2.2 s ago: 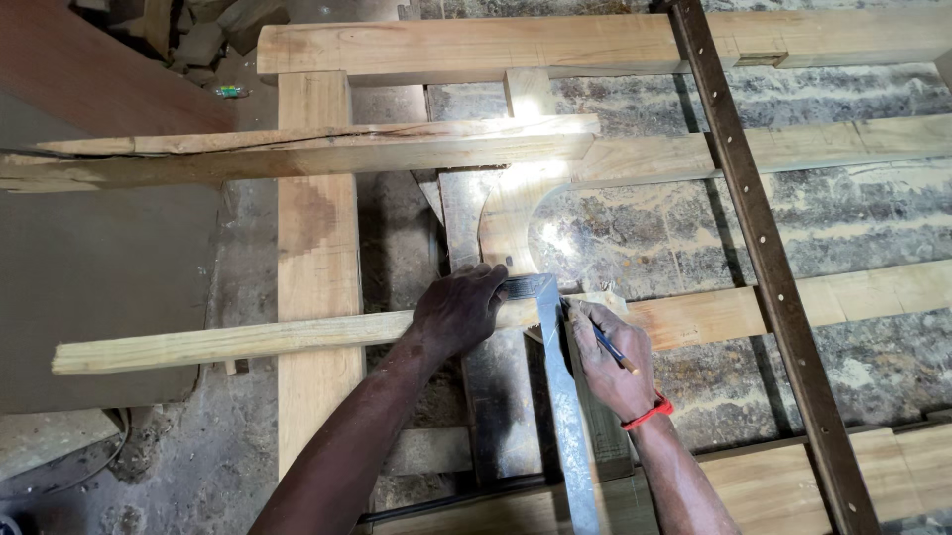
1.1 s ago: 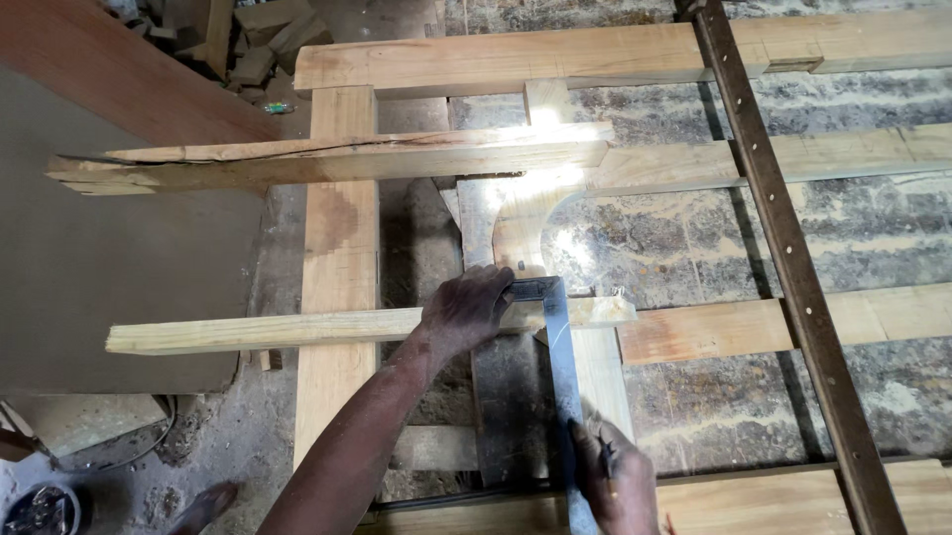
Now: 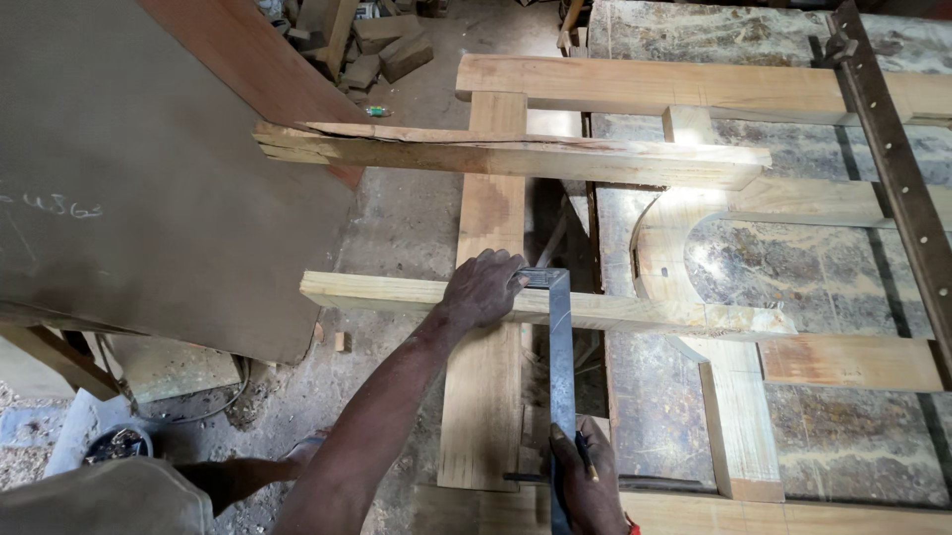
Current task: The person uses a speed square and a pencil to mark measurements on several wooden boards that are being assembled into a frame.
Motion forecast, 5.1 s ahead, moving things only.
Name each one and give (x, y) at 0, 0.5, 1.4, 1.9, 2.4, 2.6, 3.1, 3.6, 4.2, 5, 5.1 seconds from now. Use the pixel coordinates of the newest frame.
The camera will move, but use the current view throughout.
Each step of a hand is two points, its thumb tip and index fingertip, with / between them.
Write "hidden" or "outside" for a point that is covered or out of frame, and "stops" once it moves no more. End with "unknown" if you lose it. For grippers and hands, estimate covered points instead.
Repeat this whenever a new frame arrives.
blue pencil: (586, 456) (574, 467) (598, 471) (601, 474) (600, 474) (630, 429) (593, 355) (598, 334) (590, 319) (598, 446) (589, 445)
right hand: (557, 432)/(554, 434) (544, 434)/(541, 442) (566, 440)/(565, 449) (567, 441)/(564, 443) (570, 439)/(570, 443) (614, 395)/(612, 391) (575, 327)/(576, 333) (576, 309)/(576, 314) (564, 298)/(567, 311) (555, 428)/(558, 427) (546, 428)/(550, 425)

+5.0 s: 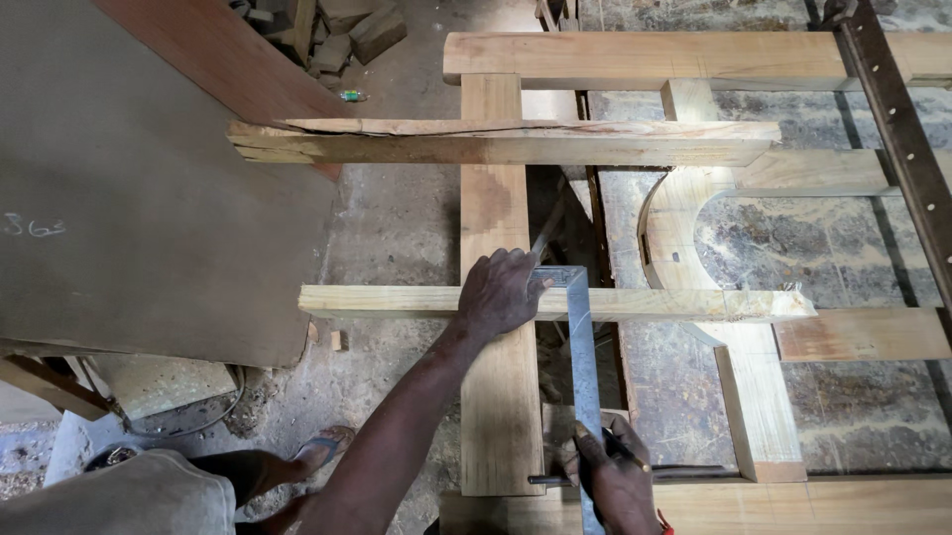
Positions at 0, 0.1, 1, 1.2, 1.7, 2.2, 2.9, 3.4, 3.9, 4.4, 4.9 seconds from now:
steel try square: (583, 357) (575, 357) (567, 359) (567, 359) (568, 360) (568, 344) (568, 345) (567, 350) (581, 347) (554, 349) (542, 350)
blue pencil: (623, 449) (615, 448) (603, 452) (601, 451) (596, 453) (573, 388) (564, 344) (565, 329) (624, 409) (582, 398) (571, 410)
left hand: (550, 285)/(531, 263) (549, 282)/(526, 266) (548, 288)/(521, 272) (550, 288)/(523, 268) (548, 288)/(522, 273) (551, 289)/(523, 271) (552, 286)/(525, 270) (550, 284)/(525, 267) (539, 280)/(537, 258) (516, 278)/(509, 257) (508, 280)/(497, 262)
right hand: (578, 432)/(580, 431) (569, 434)/(572, 429) (563, 436)/(562, 436) (564, 437)/(562, 435) (565, 434)/(570, 443) (562, 359)/(564, 333) (554, 320)/(559, 311) (554, 307)/(560, 332) (585, 393)/(609, 381) (546, 392)/(547, 387) (535, 396)/(533, 400)

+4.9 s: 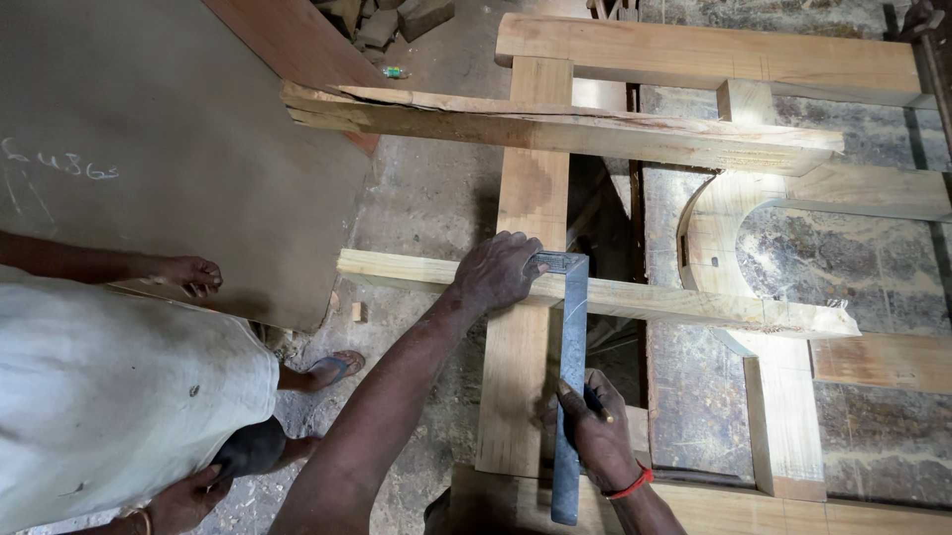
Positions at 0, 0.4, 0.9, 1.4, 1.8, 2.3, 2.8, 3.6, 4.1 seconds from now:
steel try square: (573, 342) (572, 346) (570, 352) (569, 355) (572, 352) (576, 350) (627, 337) (723, 386) (691, 377)
blue pencil: (597, 404) (619, 392) (599, 346) (601, 304) (592, 279) (654, 376) (637, 427) (734, 490) (713, 474)
pale wooden plank with tapered end: (595, 294) (595, 294) (595, 294) (595, 294) (595, 294) (595, 294) (592, 303) (588, 329) (582, 332)
left hand: (546, 267)/(535, 248) (543, 266)/(533, 254) (542, 266)/(533, 255) (542, 266)/(532, 258) (543, 267)/(534, 253) (546, 273)/(537, 261) (559, 294)/(549, 226) (530, 363)/(530, 293) (526, 370)/(528, 295)
right hand: (560, 386)/(558, 390) (606, 365)/(612, 357) (581, 327)/(585, 315) (576, 280)/(580, 291) (570, 272)/(578, 288) (627, 340)/(623, 332) (605, 403)/(603, 409) (688, 448)/(686, 456) (669, 443)/(664, 439)

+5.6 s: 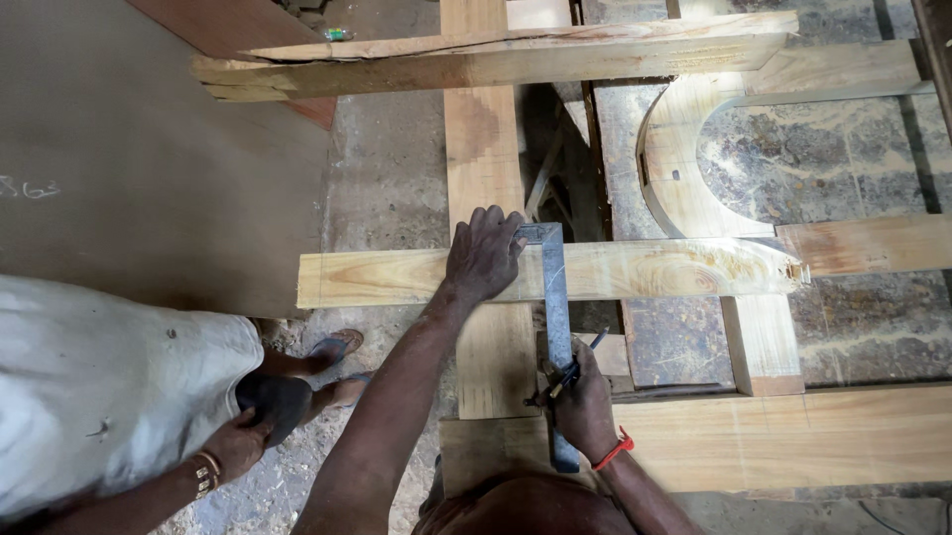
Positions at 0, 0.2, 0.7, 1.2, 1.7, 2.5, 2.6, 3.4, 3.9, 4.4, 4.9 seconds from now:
steel try square: (556, 309) (556, 310) (554, 310) (575, 312) (577, 311) (575, 311) (574, 311) (573, 307) (574, 309) (572, 299) (575, 292)
blue pencil: (573, 369) (572, 370) (571, 370) (596, 370) (596, 372) (595, 373) (594, 373) (593, 373) (583, 374) (571, 327) (559, 318)
left hand: (523, 242)/(517, 225) (523, 242)/(516, 227) (522, 243)/(517, 226) (537, 244)/(532, 221) stops
right hand: (552, 374)/(560, 341) (556, 375)/(560, 340) (548, 377)/(561, 341) (576, 382)/(576, 344) (579, 380)/(580, 344) (568, 389)/(583, 341) (567, 387)/(582, 342) (581, 360)/(579, 326) (568, 357)/(568, 324) (559, 310)/(564, 293) (549, 299)/(558, 290)

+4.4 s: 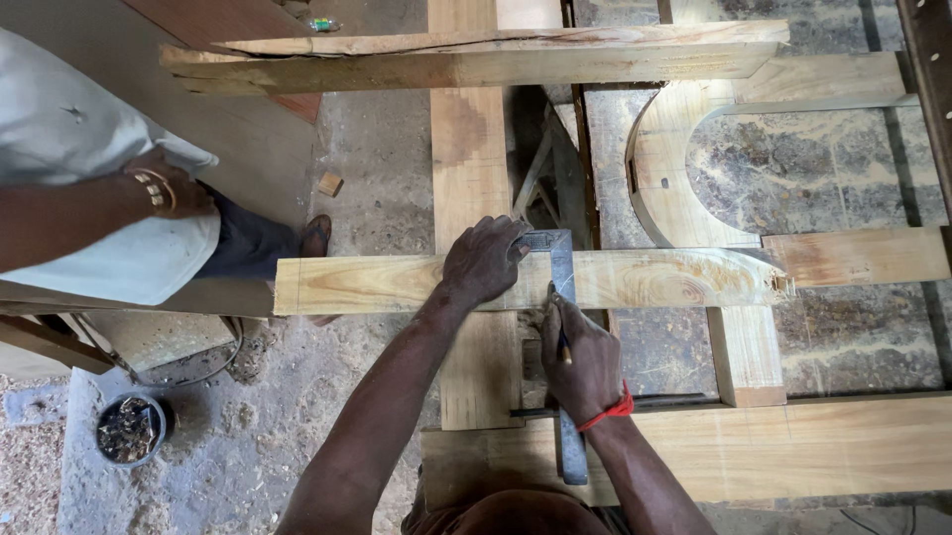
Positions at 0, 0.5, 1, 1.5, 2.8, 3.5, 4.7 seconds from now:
steel try square: (564, 305) (566, 297) (566, 310) (569, 304) (639, 309) (741, 314) (738, 310)
blue pencil: (562, 334) (550, 326) (539, 293) (540, 330) (658, 377) (765, 379) (778, 391)
left hand: (528, 252)/(524, 230) (528, 251)/(526, 227) (530, 250)/(526, 229) (532, 247)/(530, 225) (599, 242)/(602, 218) (695, 244)/(690, 224) (696, 244)/(688, 221)
right hand: (550, 318)/(555, 299) (540, 307)/(550, 297) (535, 283)/(548, 286) (530, 331)/(543, 334) (626, 395)/(665, 356) (726, 392)/(763, 355) (753, 377)/(765, 331)

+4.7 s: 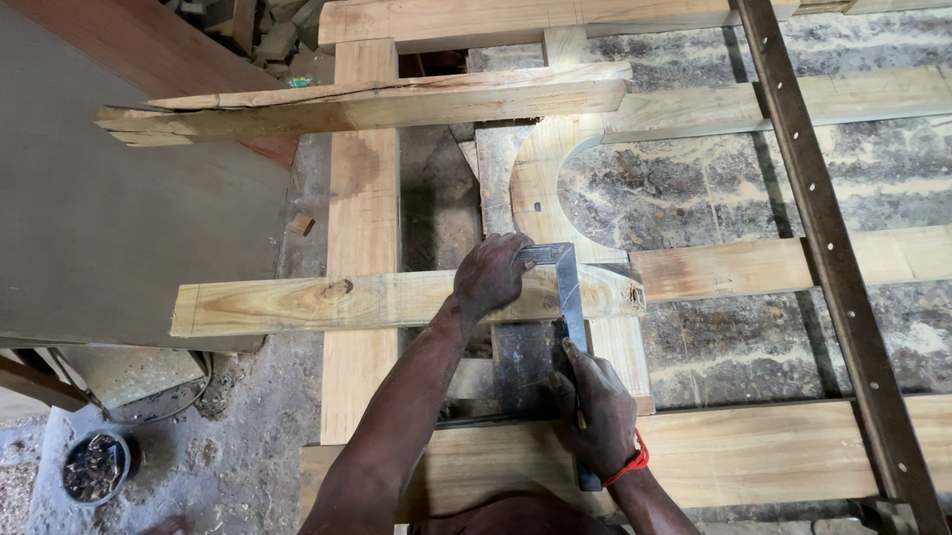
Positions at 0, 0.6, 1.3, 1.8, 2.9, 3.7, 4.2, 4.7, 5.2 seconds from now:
steel try square: (574, 324) (574, 320) (577, 310) (578, 321) (578, 329) (576, 325) (570, 332) (522, 324) (484, 341)
blue pencil: (577, 398) (576, 385) (568, 333) (561, 310) (632, 362) (617, 308) (646, 399) (587, 375) (559, 392)
left hand: (532, 263)/(528, 242) (534, 261)/(528, 242) (537, 263)/(533, 250) (537, 264)/(534, 250) (536, 257)/(533, 246) (533, 260)/(530, 247) (534, 258)/(524, 247) (482, 286)/(452, 261) (404, 345)/(388, 321)
right hand: (558, 385)/(568, 341) (560, 390)/(567, 337) (547, 316)/(561, 296) (548, 296)/(559, 295) (620, 339)/(610, 324) (598, 295)/(601, 283) (628, 387)/(633, 380) (545, 413)/(571, 385) (537, 435)/(547, 394)

